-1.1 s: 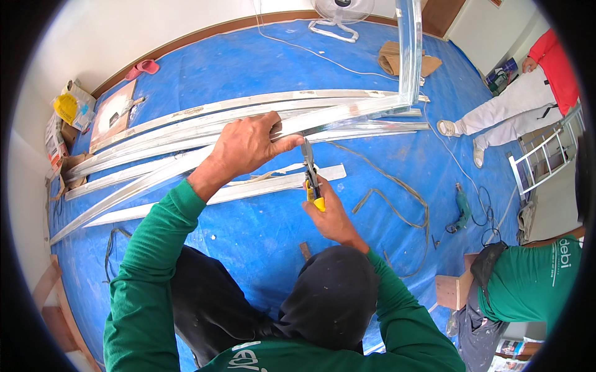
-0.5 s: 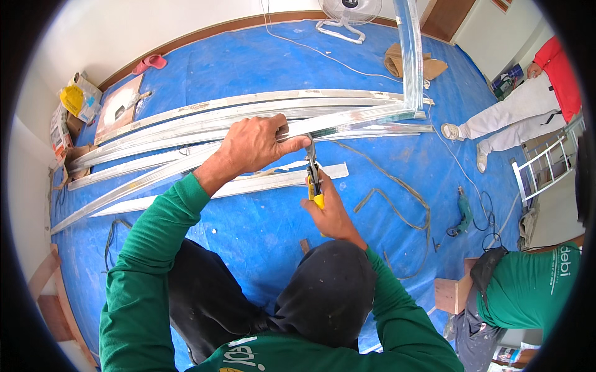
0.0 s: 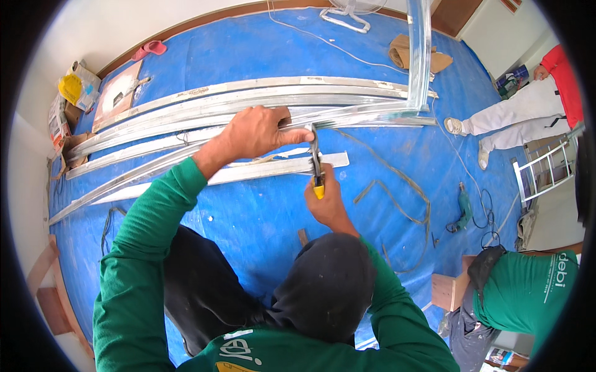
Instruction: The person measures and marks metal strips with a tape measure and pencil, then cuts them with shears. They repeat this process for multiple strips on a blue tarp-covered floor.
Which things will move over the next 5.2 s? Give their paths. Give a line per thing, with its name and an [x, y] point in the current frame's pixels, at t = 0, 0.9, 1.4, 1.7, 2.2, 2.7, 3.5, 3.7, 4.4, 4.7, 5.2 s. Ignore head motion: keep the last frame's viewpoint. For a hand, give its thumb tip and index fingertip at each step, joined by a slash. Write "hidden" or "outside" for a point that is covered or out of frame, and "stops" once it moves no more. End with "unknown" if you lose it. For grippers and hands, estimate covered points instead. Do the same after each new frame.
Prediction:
long bent metal channel strip: [294, 122] [301, 133] [303, 146] [303, 147] [300, 148] [305, 152] [317, 149] [283, 157] [208, 184] [217, 184] [245, 167]
yellow-handled metal shears: [317, 166] [320, 171] [323, 179] [324, 180] [324, 182] [327, 206] [354, 220] stops
left hand: [313, 144]/[277, 134] [308, 160]/[293, 126] [314, 173]/[303, 136] [316, 175]/[306, 136] [316, 175]/[302, 139] [307, 170]/[295, 150] [315, 170]/[304, 146] [271, 178]/[265, 153] [185, 179]/[153, 142] [147, 94]/[166, 81] [204, 182]/[189, 127]
right hand: [308, 185]/[313, 169] [310, 197]/[319, 167] [309, 196]/[324, 163] [311, 194]/[326, 162] [315, 194]/[320, 175] [320, 224]/[330, 211] [426, 132]/[404, 121] [413, 105]/[402, 109] [245, 85]/[257, 84] [250, 125]/[260, 113] [393, 75]/[394, 85]

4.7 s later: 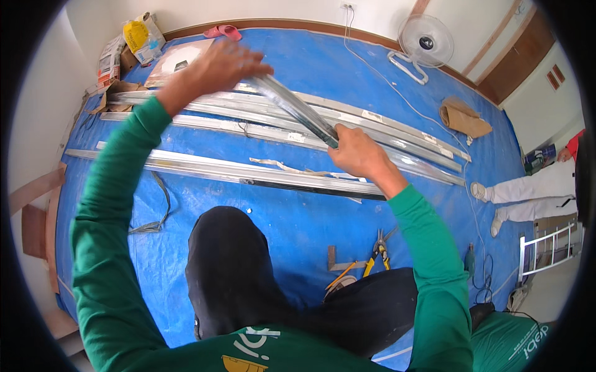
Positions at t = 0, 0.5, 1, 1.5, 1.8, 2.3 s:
long bent metal channel strip: [289, 180] [309, 174] [308, 198] [284, 208] [287, 205] [301, 205]
left hand: [250, 74]/[272, 71] [279, 175]/[279, 121] [244, 197]/[248, 181] [196, 185]/[222, 179] [197, 181]/[231, 179] [219, 178]/[240, 180]
right hand: [336, 140]/[343, 133] [451, 136]/[450, 144] [417, 156]/[412, 162] [301, 193]/[315, 185] [305, 194]/[319, 179] [457, 212]/[445, 217]

